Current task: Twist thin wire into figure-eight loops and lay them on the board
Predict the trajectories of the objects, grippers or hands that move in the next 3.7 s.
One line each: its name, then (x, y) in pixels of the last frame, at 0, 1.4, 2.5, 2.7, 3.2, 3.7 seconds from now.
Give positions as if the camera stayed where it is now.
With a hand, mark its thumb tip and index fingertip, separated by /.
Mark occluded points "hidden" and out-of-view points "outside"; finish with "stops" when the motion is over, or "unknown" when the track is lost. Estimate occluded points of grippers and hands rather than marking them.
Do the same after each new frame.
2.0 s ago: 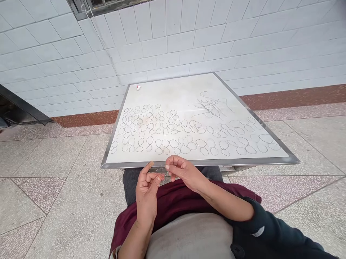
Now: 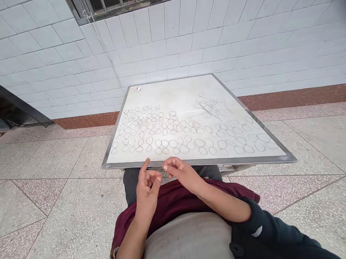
left hand: (159, 175)/(149, 159) (157, 174)/(156, 166) (160, 176)/(155, 166) (159, 176)/(154, 166) (159, 175)/(153, 164) (157, 171)/(150, 162)
right hand: (163, 166)/(164, 168) (163, 171)/(164, 170) (163, 169)/(163, 175) (163, 170)/(163, 175) (162, 172)/(164, 176) (162, 175)/(161, 167)

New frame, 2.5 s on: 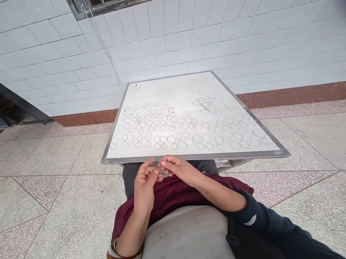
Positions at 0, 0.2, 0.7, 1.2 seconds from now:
right hand: (161, 162)/(160, 168) (161, 163)/(161, 168) (160, 165)/(161, 169) (160, 169)/(159, 161)

